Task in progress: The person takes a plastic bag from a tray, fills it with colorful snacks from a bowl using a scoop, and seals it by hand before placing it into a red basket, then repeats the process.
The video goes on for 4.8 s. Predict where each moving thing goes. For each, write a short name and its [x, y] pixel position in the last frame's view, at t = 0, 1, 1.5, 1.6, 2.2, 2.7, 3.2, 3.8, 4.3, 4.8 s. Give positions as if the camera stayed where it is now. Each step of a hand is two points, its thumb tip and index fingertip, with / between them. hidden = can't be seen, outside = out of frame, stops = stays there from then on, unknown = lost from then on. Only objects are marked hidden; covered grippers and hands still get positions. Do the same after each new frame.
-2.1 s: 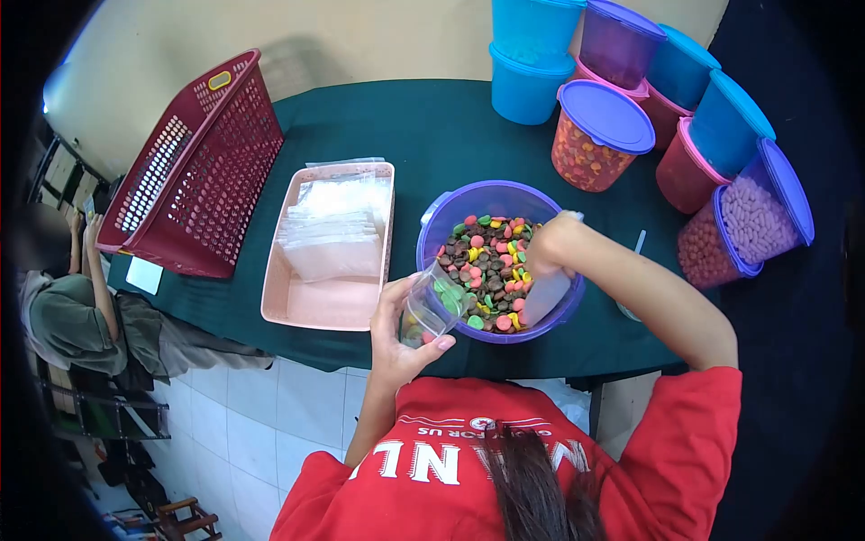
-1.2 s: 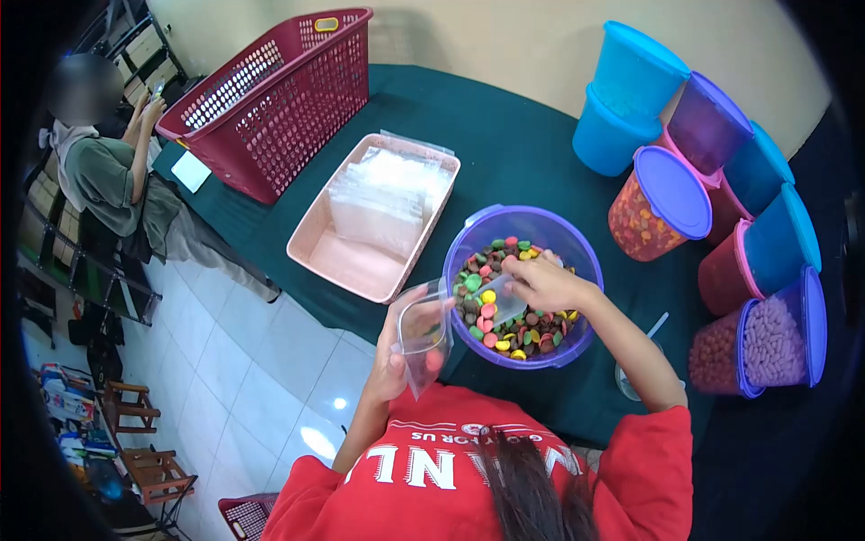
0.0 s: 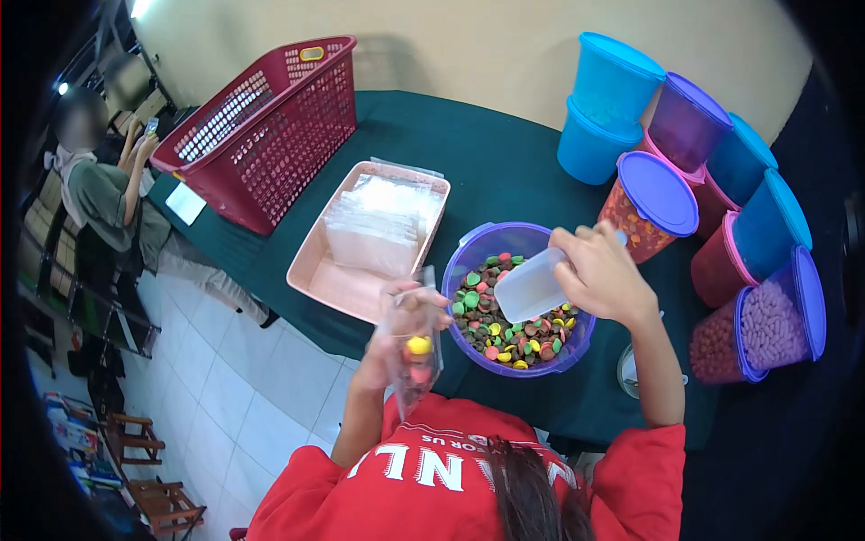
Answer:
translucent plastic scoop: [532, 285] [529, 309] stops
clear plastic zip bag: [412, 345] [401, 423] [283, 431] [277, 426] [249, 331] [241, 259] [228, 238] [217, 237] [228, 251] [243, 266]
left hand: [391, 338]/[418, 284] [355, 425]/[368, 392] [245, 430]/[254, 421] [239, 427]/[248, 417] [223, 316]/[229, 312] [215, 247]/[221, 240] [206, 221]/[209, 213] [209, 220]/[212, 213] [218, 237]/[224, 229] [232, 244]/[232, 235]
right hand: [559, 266]/[564, 256] [405, 406]/[382, 379] [276, 415]/[268, 411] [267, 408]/[262, 406] [231, 310]/[232, 309] [231, 225]/[230, 226] [225, 214]/[223, 211] [214, 220]/[214, 215] [221, 236]/[223, 223] [236, 250]/[236, 244]

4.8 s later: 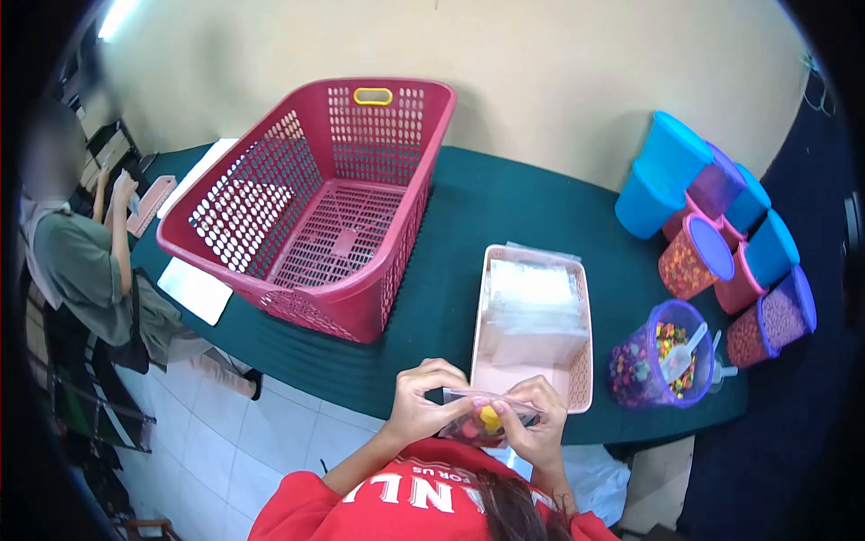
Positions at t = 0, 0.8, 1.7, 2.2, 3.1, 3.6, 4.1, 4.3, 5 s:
clear plastic zip bag: [480, 418] [477, 408] [340, 270] hidden hidden hidden hidden hidden hidden
clear plastic zip bag: hidden hidden hidden hidden [597, 313] [658, 283] [691, 315] [706, 352] [724, 351]
left hand: [477, 402]/[472, 390] [472, 400]/[473, 387] [464, 412]/[483, 387] [506, 348]/[511, 333] [576, 347]/[574, 351] [637, 312]/[637, 312] [666, 302]/[664, 312] [686, 328]/[681, 342] [723, 398]/[726, 384]
right hand: [496, 408]/[502, 402] [482, 398]/[487, 393] [520, 394]/[531, 384] [532, 434]/[540, 427] [609, 393]/[617, 375] [563, 403]/[566, 391] [727, 340]/[744, 324] [712, 380]/[724, 343] [725, 382]/[726, 383]

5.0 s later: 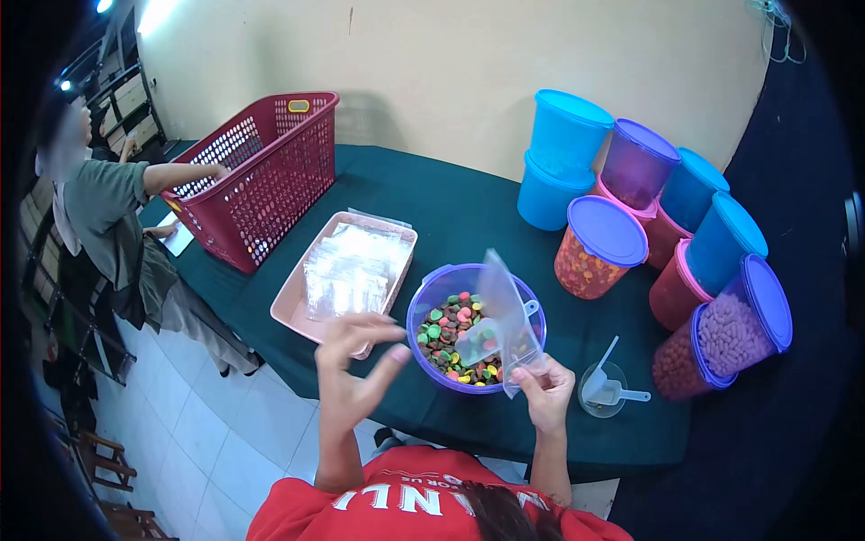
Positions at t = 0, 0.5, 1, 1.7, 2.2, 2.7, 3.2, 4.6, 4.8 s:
clear plastic zip bag: [510, 322] [424, 340] [454, 332] [449, 327] [441, 320] [403, 325] [399, 341] [404, 309] [405, 306]
left hand: [405, 350]/[388, 320] [445, 389]/[450, 379] [400, 312]/[399, 283] [397, 300]/[394, 278] [373, 290]/[378, 299] [438, 381]/[464, 306] [403, 372]/[413, 320] [418, 328]/[422, 286] [419, 327]/[421, 275]
right hand: [515, 372]/[518, 375] [470, 381]/[482, 372] [479, 373]/[493, 349] [478, 368]/[493, 330] [486, 345]/[497, 311] [457, 355]/[468, 319] [502, 340]/[504, 323] [492, 341]/[487, 331] [497, 340]/[500, 337]

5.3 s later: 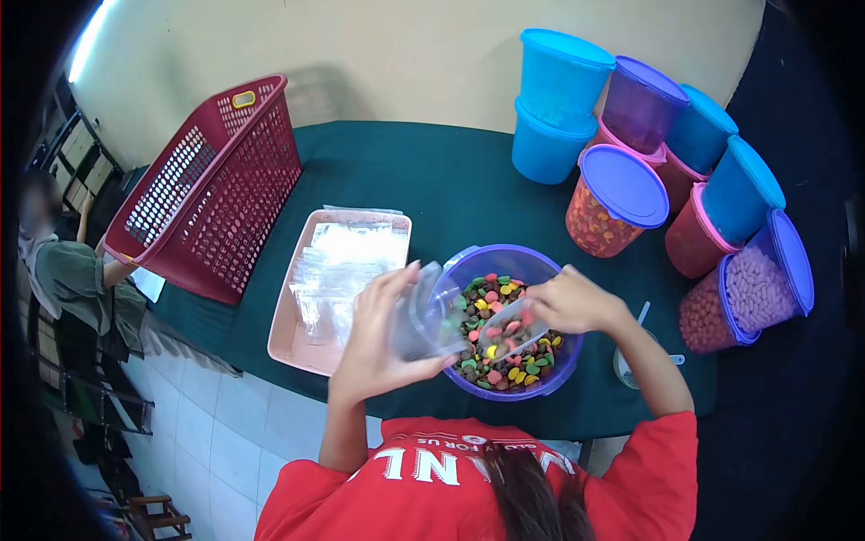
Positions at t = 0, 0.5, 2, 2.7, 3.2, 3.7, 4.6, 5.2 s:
translucent plastic scoop: [511, 329] [529, 270] [527, 319] [501, 336] [504, 326] [510, 333] [541, 330] [517, 317]
clear plastic zip bag: [428, 316] [465, 310] [448, 359] [442, 361] [452, 361] [459, 366] [469, 400] [382, 401]
left hand: [449, 362]/[414, 268] [488, 350]/[469, 264] [468, 404]/[450, 316] [471, 397]/[448, 317] [488, 385]/[462, 316] [491, 389]/[465, 320] [444, 377]/[440, 339] [327, 341]/[399, 362]
right hand: [532, 305]/[540, 316] [560, 241]/[577, 249] [548, 317]/[545, 303] [525, 312]/[525, 314] [537, 289]/[541, 297] [543, 296]/[548, 298] [499, 359]/[485, 340] [528, 309]/[536, 287]

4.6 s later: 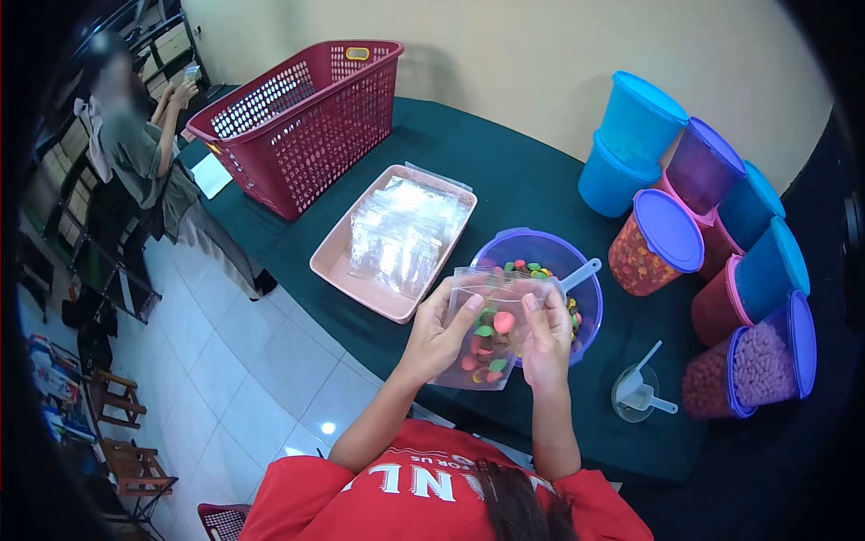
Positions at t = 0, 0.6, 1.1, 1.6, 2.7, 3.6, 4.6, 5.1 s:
translucent plastic scoop: [568, 283] [544, 302] [565, 270] [517, 293] [519, 281] [528, 254] [516, 284] [515, 280]
clear plastic zip bag: [489, 329] [408, 318] [415, 321] [452, 390] [446, 342] [453, 307] [445, 310] [446, 351]
left hand: [476, 297]/[481, 273] [381, 252]/[435, 292] [408, 295]/[429, 319] [443, 381]/[463, 378] [423, 301]/[450, 350] [427, 280]/[493, 277] [435, 281]/[483, 288] [432, 297]/[475, 314]
right hand: [527, 295]/[519, 278] [556, 295]/[568, 279] [576, 285]/[578, 278] [528, 296]/[539, 291] [536, 281]/[546, 264] [477, 291]/[517, 255] [545, 288]/[559, 272] [540, 287]/[542, 273]

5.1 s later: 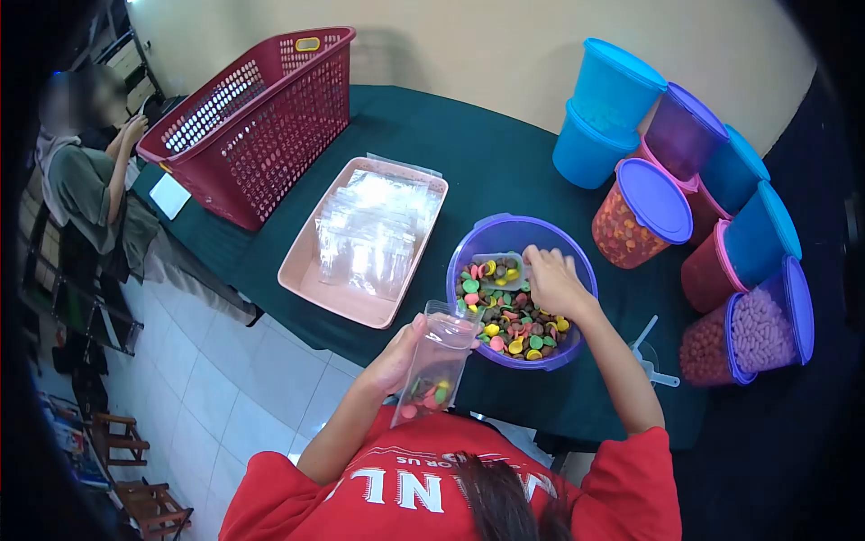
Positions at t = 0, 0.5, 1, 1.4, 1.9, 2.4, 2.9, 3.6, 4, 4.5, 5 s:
translucent plastic scoop: [500, 270] [504, 300] [555, 272] [542, 293] [541, 281] [537, 317] [526, 299] stops
clear plastic zip bag: [437, 365] [440, 366] [465, 341] [492, 331] [499, 325] [486, 303] [491, 313] [478, 359] [359, 406] [218, 398] [203, 345]
left hand: [413, 311]/[462, 319] [419, 299]/[463, 323] [487, 269]/[509, 283] [525, 267]/[541, 280] [551, 313]/[549, 271] [497, 320]/[518, 285] [473, 306]/[480, 286] [481, 372]/[470, 332] [331, 384]/[338, 371] [197, 361]/[207, 363] [196, 330]/[201, 325]
right hand: [529, 277]/[529, 261] [525, 290]/[526, 289] [576, 256]/[588, 269] [547, 270]/[555, 266] [576, 252]/[583, 252] [570, 279]/[576, 272] [518, 312]/[539, 279] [496, 370]/[498, 323] [376, 380]/[373, 374] [222, 364]/[221, 360] [204, 329]/[207, 326]

